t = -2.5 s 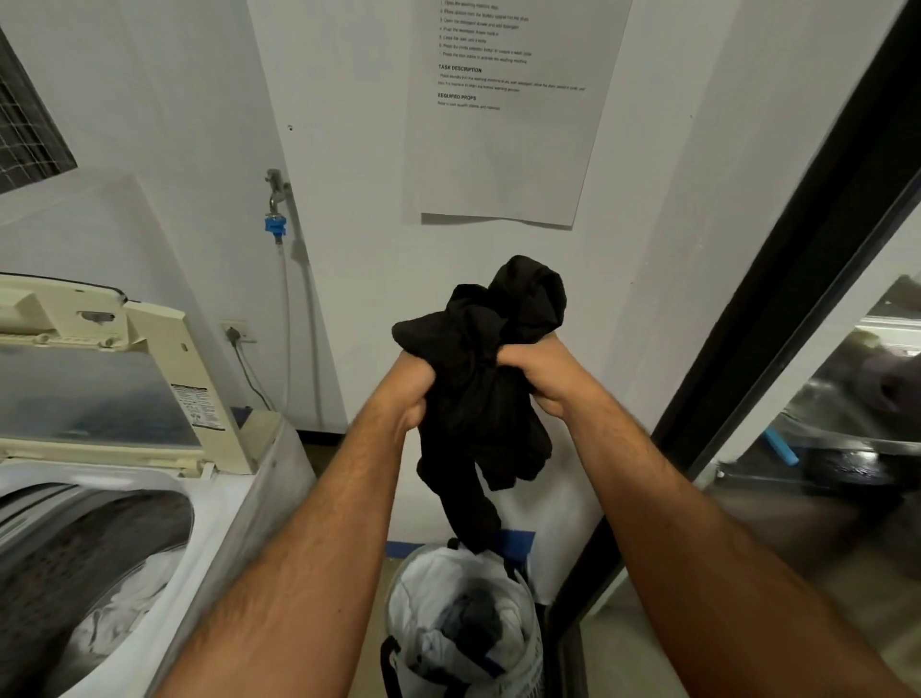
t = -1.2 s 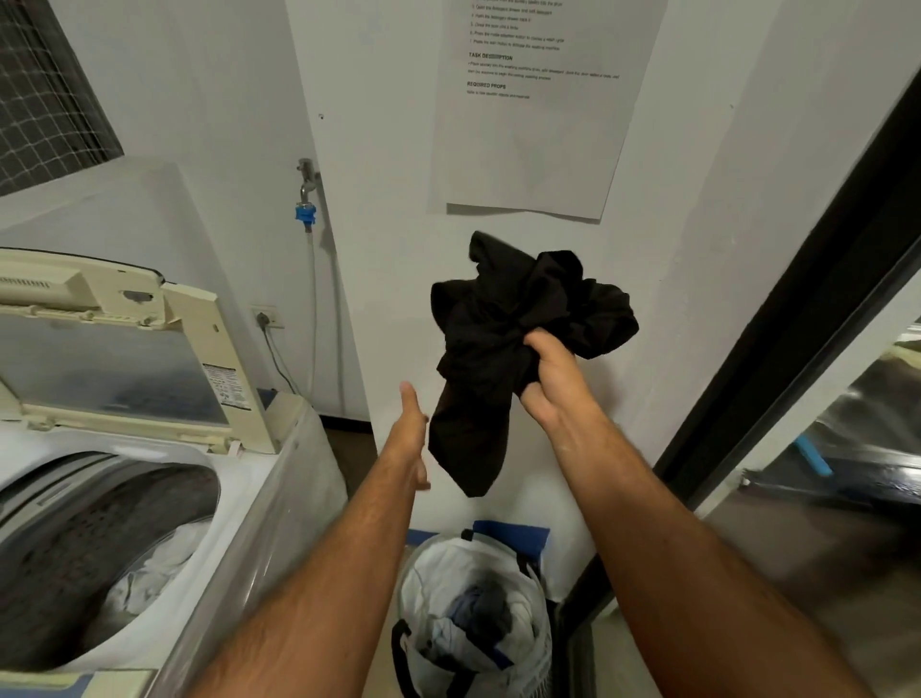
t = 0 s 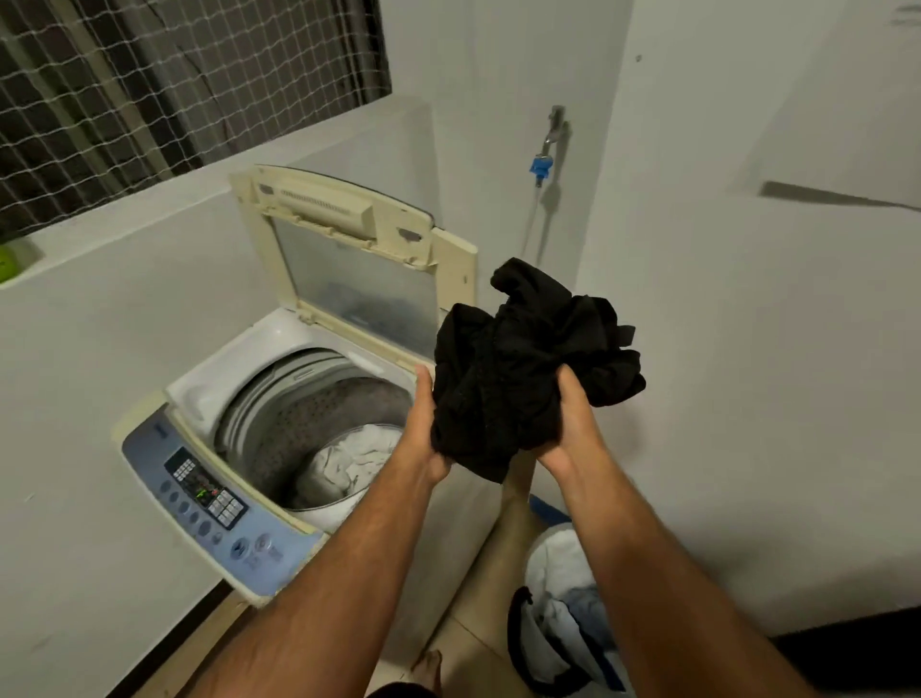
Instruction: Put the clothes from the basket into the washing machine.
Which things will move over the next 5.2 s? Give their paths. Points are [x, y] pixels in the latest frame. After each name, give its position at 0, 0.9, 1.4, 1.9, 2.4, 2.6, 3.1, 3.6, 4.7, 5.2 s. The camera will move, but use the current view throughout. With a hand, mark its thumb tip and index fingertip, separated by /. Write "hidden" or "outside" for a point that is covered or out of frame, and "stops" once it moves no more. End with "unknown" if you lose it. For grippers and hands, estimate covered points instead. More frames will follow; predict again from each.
black garment: [521, 367] [340, 399] [329, 483] stops
white garment: hidden hidden hidden hidden hidden hidden [647, 608] [638, 636] [654, 503] [663, 482]
left hand: [428, 364]/[476, 369] [259, 383]/[277, 401] [243, 396]/[253, 400] [336, 386]/[344, 401] [573, 493]/[568, 492] [613, 555]/[606, 551] [607, 599]/[600, 600] [604, 613]/[600, 614] [633, 520]/[638, 533] [647, 472]/[660, 481]
right hand: [540, 353]/[515, 349] [323, 393]/[330, 386] [318, 467]/[333, 439] [380, 407]/[381, 407] [626, 519]/[628, 521] [673, 588]/[674, 593] [624, 632]/[628, 635] [621, 647]/[642, 645] [694, 494]/[676, 488] [657, 464]/[683, 454]

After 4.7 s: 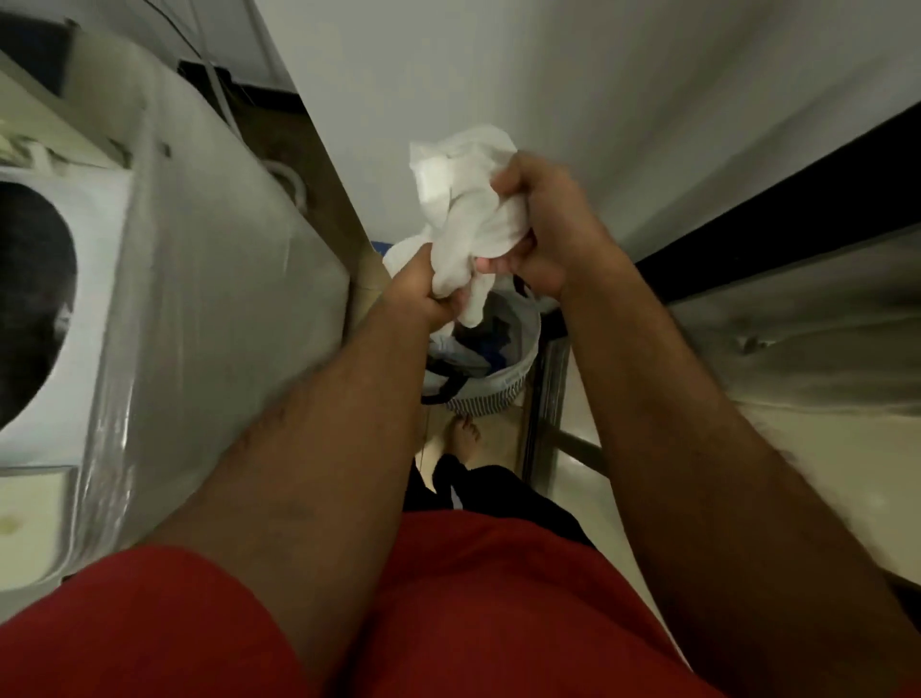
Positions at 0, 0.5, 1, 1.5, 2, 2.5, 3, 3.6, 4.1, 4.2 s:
white garment: [460, 216] [451, 183] [350, 112] [136, 90] outside outside [11, 308] [32, 311] stops
left hand: [447, 245]/[457, 258] [425, 179]/[452, 185] [230, 76]/[312, 115] outside/[88, 93] outside outside outside outside outside/[37, 148] [90, 130]/[168, 162]
right hand: [490, 190]/[471, 188] [398, 167]/[467, 127] [258, 14]/outside outside outside outside outside outside [69, 154]/[78, 178] [216, 173]/[229, 192]

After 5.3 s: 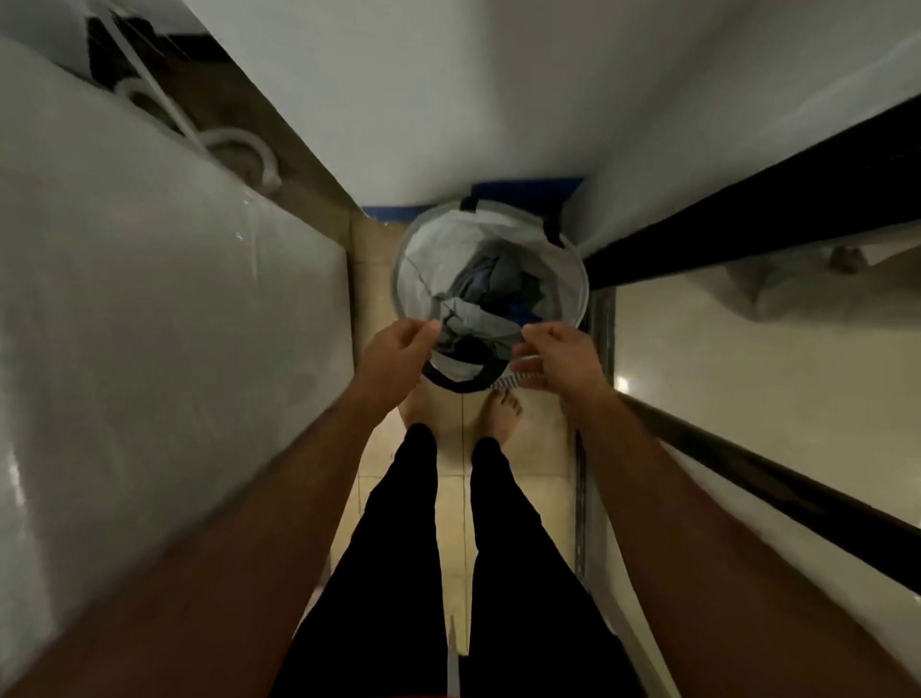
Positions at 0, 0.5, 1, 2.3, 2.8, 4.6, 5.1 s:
navy, blue and grey shirt: [475, 327] [475, 327] [484, 332] [526, 238] outside hidden outside
left hand: [437, 322]/[441, 339] [457, 278]/[457, 290] [459, 283]/[459, 295] outside/[601, 52] unknown
right hand: [527, 330]/[520, 342] [491, 321]/[490, 321] [472, 353]/[474, 352] [567, 234]/[617, 41] unknown

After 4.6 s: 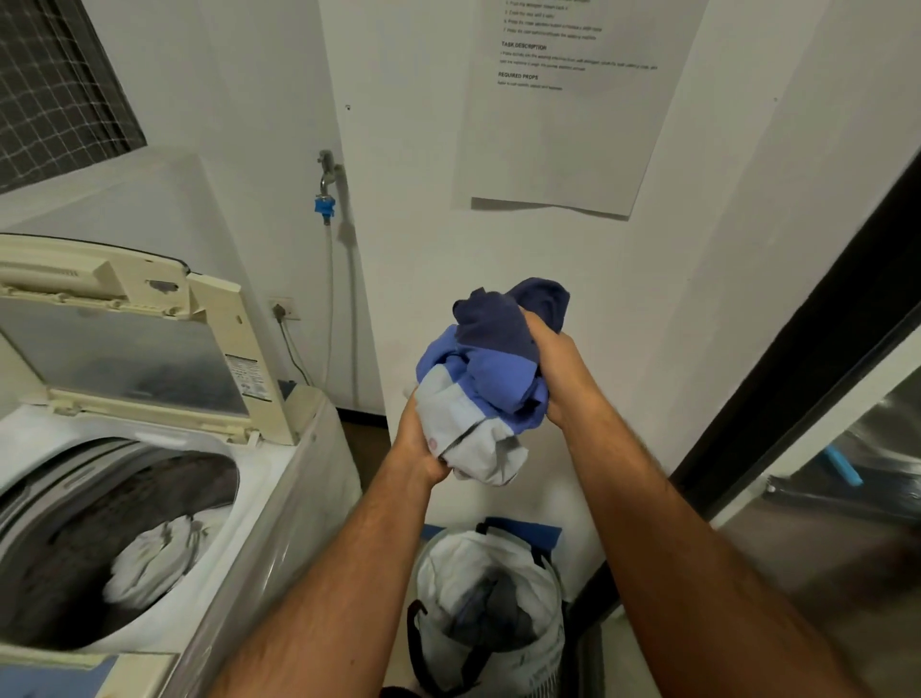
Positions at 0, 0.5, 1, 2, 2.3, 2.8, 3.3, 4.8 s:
navy, blue and grey shirt: [486, 377] [384, 413] [184, 476] [162, 547] [193, 506] [213, 519] stops
right hand: [509, 312]/[502, 335] [381, 376]/[361, 390] [143, 439]/[118, 453] [73, 520]/[143, 514] [151, 491]/[172, 501] [177, 448]/[171, 456] [451, 519]/[449, 527] [452, 647]/[457, 639]

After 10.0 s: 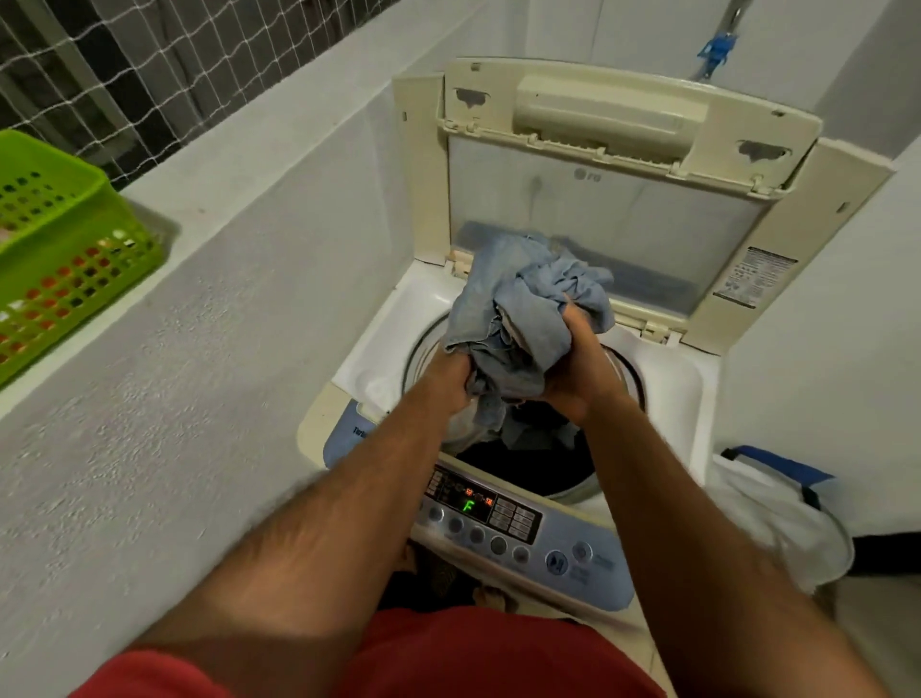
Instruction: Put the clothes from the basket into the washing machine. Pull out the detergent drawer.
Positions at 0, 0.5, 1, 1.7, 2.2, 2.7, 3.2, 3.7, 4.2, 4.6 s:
grey-blue garment: [521, 317] [471, 354] [514, 385] stops
white detergent drawer: hidden [543, 308] [543, 308] [543, 308] [543, 308] [550, 316] [551, 320] [548, 321] [547, 319] [544, 328]
left hand: [470, 341]/[484, 340] [437, 327]/[460, 360] [476, 315]/[484, 353] [517, 230]/[547, 257] [501, 326]/[507, 344] [519, 294]/[522, 317] [521, 293]/[533, 315] [520, 293]/[533, 314] [517, 303]/[524, 315] [510, 320]/[514, 333]
right hand: [558, 302]/[519, 301] [500, 352]/[486, 351] [530, 389]/[514, 391] [560, 325]/[549, 351] [604, 297]/[580, 316] [589, 314]/[569, 328] [590, 314]/[583, 339] [589, 317]/[571, 333] [582, 326]/[571, 330] [576, 344]/[565, 346]

